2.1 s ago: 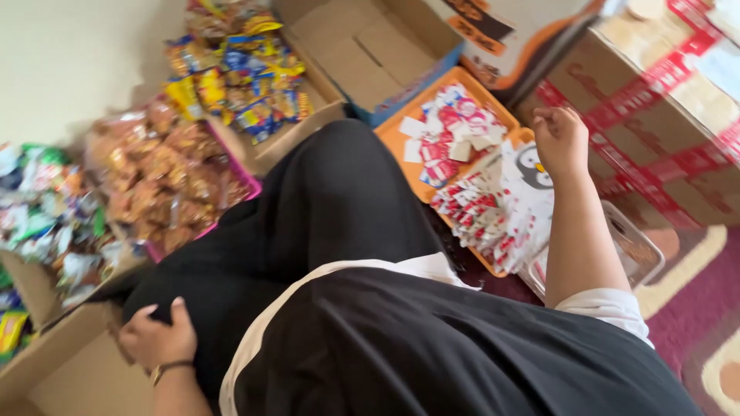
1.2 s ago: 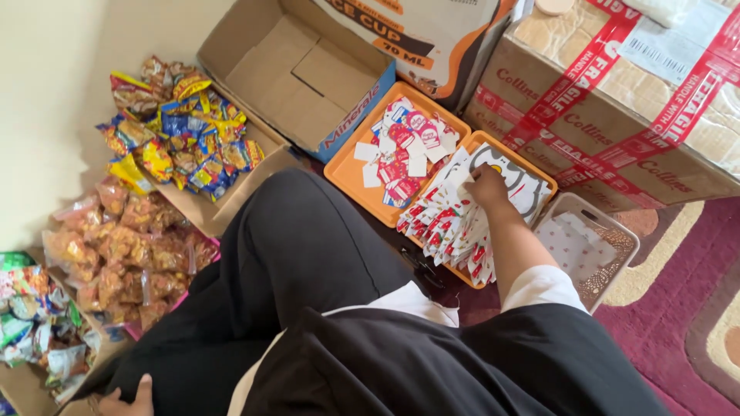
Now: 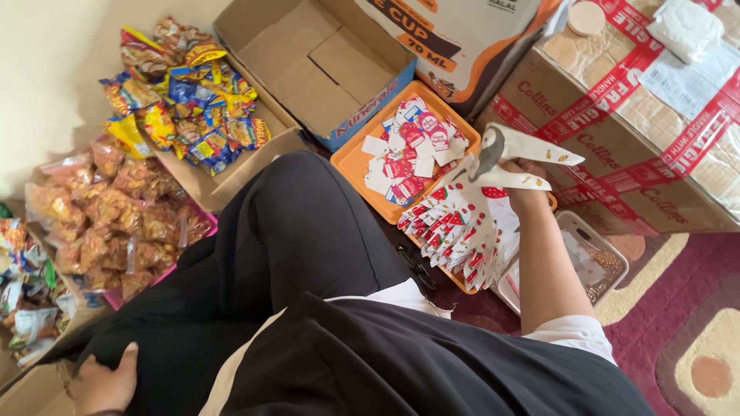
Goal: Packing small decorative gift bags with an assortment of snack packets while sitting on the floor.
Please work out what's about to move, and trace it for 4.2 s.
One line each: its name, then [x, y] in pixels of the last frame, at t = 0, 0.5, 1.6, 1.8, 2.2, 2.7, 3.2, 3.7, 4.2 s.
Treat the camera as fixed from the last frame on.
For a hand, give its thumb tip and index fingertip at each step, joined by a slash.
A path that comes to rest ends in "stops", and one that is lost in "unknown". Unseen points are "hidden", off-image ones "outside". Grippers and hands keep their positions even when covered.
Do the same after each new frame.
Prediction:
white penguin gift bag: [488, 171] [359, 187] outside outside outside outside outside outside outside
left hand: [133, 341]/[91, 360] [168, 314]/[162, 287] outside outside outside/[16, 399] outside/[67, 378] outside outside/[23, 411] [124, 410]/[130, 378]
right hand: [497, 161]/[500, 157] [377, 155]/[387, 162] [133, 387]/[153, 380] outside/[134, 393] outside/[140, 414] outside/[157, 406] [126, 388]/[169, 384] outside/[163, 407] outside

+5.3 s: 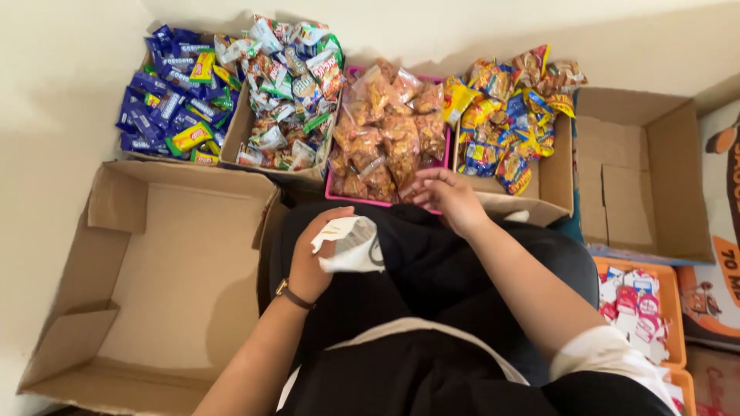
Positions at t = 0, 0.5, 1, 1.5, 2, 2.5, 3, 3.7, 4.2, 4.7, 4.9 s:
white penguin gift bag: [350, 245] [328, 221] [332, 222] [346, 276] [358, 349] [373, 353] [365, 346] [348, 349] [343, 330] [363, 232] [363, 206]
clear packet of orange crackers: [404, 165] [405, 173] [411, 163] [420, 212] [390, 351] [379, 360] hidden hidden hidden hidden hidden
left hand: [337, 229]/[351, 213] [330, 210]/[337, 197] [340, 216]/[338, 207] [329, 250]/[345, 223] [344, 340]/[369, 285] [353, 321]/[385, 307] [362, 318]/[395, 307] [344, 340]/[359, 301] [331, 307]/[341, 280] [286, 191]/[288, 182] [292, 158]/[295, 154]
right hand: [426, 182]/[419, 173] [412, 171]/[413, 180] [414, 157]/[419, 155] [429, 229]/[417, 200] [418, 363]/[420, 322] [399, 359]/[394, 341] [390, 360]/[375, 343] [377, 341]/[356, 338] [368, 330]/[340, 327] [374, 257]/[346, 238] [369, 232]/[345, 215]

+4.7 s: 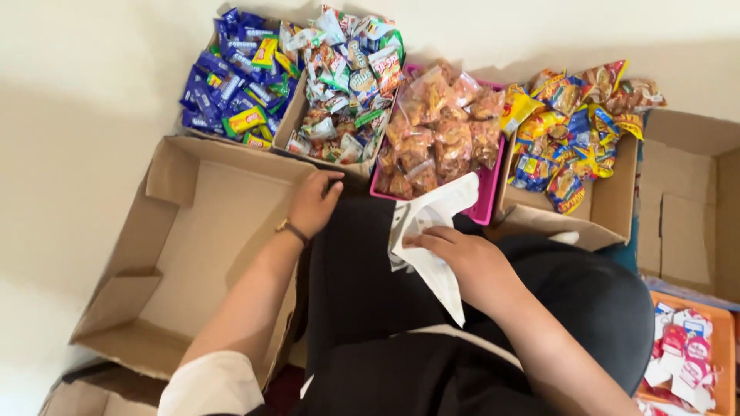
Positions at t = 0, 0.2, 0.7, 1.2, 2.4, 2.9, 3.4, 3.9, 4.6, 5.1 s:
white penguin gift bag: [425, 237] [428, 210] [420, 191] [420, 212] [375, 323] [369, 337] [363, 324] [363, 336] [363, 320] [366, 237]
white, green and orange snack packet: [350, 148] [350, 148] [353, 153] [342, 142] [362, 341] [352, 338] hidden hidden hidden hidden
left hand: [339, 183]/[342, 174] [344, 150]/[347, 146] [352, 156]/[353, 150] [338, 141]/[331, 125] [360, 350]/[354, 323] [368, 337]/[341, 276] [369, 331]/[367, 287] [356, 310]/[362, 311] [326, 311]/[350, 249] [292, 193]/[278, 176]
right hand: [434, 263]/[408, 241] [430, 237]/[408, 217] [423, 214]/[403, 193] [422, 238]/[405, 213] [391, 346]/[374, 334] [396, 344]/[373, 339] [395, 344]/[382, 336] [396, 348]/[361, 348] [377, 324]/[357, 315] [378, 257]/[364, 242]

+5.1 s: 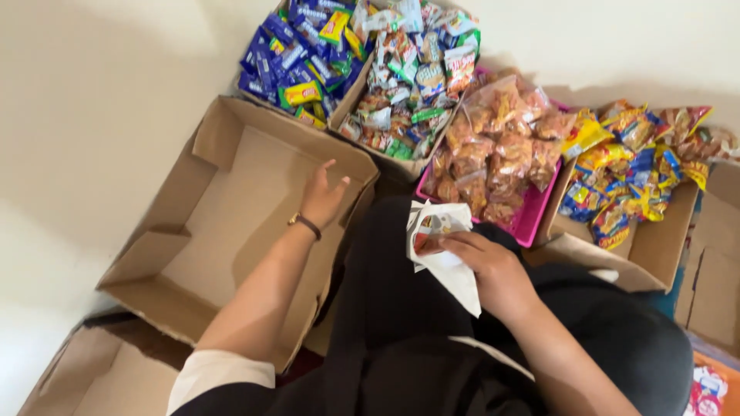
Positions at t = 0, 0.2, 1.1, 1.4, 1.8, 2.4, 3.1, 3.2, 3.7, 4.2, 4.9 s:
white penguin gift bag: [439, 243] [431, 220] [426, 212] [422, 235] [422, 285] [412, 320] [421, 308] [423, 308] [418, 310] [418, 304] [419, 322]
yellow and green snack packet: [301, 95] [301, 95] [299, 95] [313, 159] [383, 330] [402, 319] [412, 307] [413, 305] [419, 298] [422, 300] [420, 326]
left hand: [346, 177]/[332, 158] [332, 143]/[320, 127] [310, 102]/[298, 89] [321, 179]/[301, 161] [366, 330]/[377, 328] [389, 307]/[400, 316] [416, 295]/[417, 288] [406, 307]/[421, 288] [376, 324]/[393, 247] [405, 322]/[414, 274] [404, 349]/[421, 301]
right hand: [447, 264]/[438, 248] [437, 244]/[428, 228] [438, 230]/[426, 212] [436, 250]/[425, 233] [439, 288]/[422, 281] [430, 333]/[412, 330] [427, 332]/[411, 328] [431, 336]/[416, 331] [431, 322]/[429, 318] [446, 319]/[434, 290] [431, 350]/[430, 337]

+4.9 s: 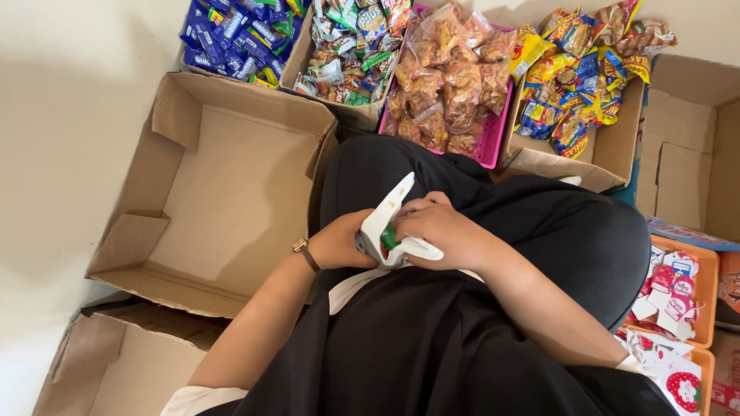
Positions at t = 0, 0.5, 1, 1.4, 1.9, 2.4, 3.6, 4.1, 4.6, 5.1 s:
white penguin gift bag: [388, 236] [389, 240] [396, 239] [399, 209] [441, 232] [485, 242] [496, 265] [484, 262] [479, 265] [492, 259]
yellow and green snack packet: [388, 237] [392, 240] [395, 243] [404, 206] [447, 220] [501, 248] hidden hidden [484, 241] [503, 238]
left hand: [381, 265]/[391, 222] [399, 279]/[398, 229] [395, 274]/[395, 237] [421, 240]/[389, 194] [454, 245]/[447, 209] [482, 266]/[470, 224] [505, 299]/[506, 237] [496, 300]/[494, 244] [483, 270]/[483, 226] [495, 250]/[482, 247]
right hand: [401, 255]/[399, 243] [394, 279]/[394, 253] [438, 232]/[434, 226] [429, 222]/[427, 190] [475, 197]/[468, 197] [551, 233]/[572, 179] [514, 260]/[520, 266] [492, 256]/[491, 256] [509, 261]/[512, 229] [516, 232]/[519, 225]

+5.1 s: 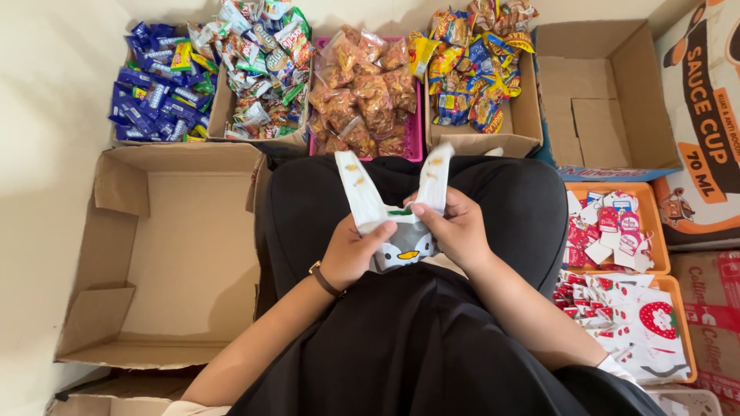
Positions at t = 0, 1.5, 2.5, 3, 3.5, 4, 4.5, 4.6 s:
white penguin gift bag: [400, 235] [432, 233] [490, 206] [483, 204] [455, 200] [414, 209] [389, 210] [387, 213]
yellow and green snack packet: [400, 213] [438, 219] [484, 190] [480, 190] [452, 185] [413, 196] [389, 205] [391, 207]
small blue gift tag: hidden hidden hidden [566, 229] [586, 189] [529, 179] [491, 168] [488, 163]
left hand: [397, 225]/[392, 227] [448, 247]/[436, 222] [494, 213]/[487, 191] [490, 212]/[486, 193] [464, 210]/[457, 190] [423, 221]/[422, 198] [395, 230]/[396, 207] [395, 232]/[390, 206]
right hand: [412, 204]/[415, 198] [620, 145]/[630, 143] [535, 218]/[549, 216] [572, 225]/[579, 226] [593, 186]/[612, 179] [545, 163]/[556, 164] [511, 149]/[516, 141] [511, 153]/[516, 144]

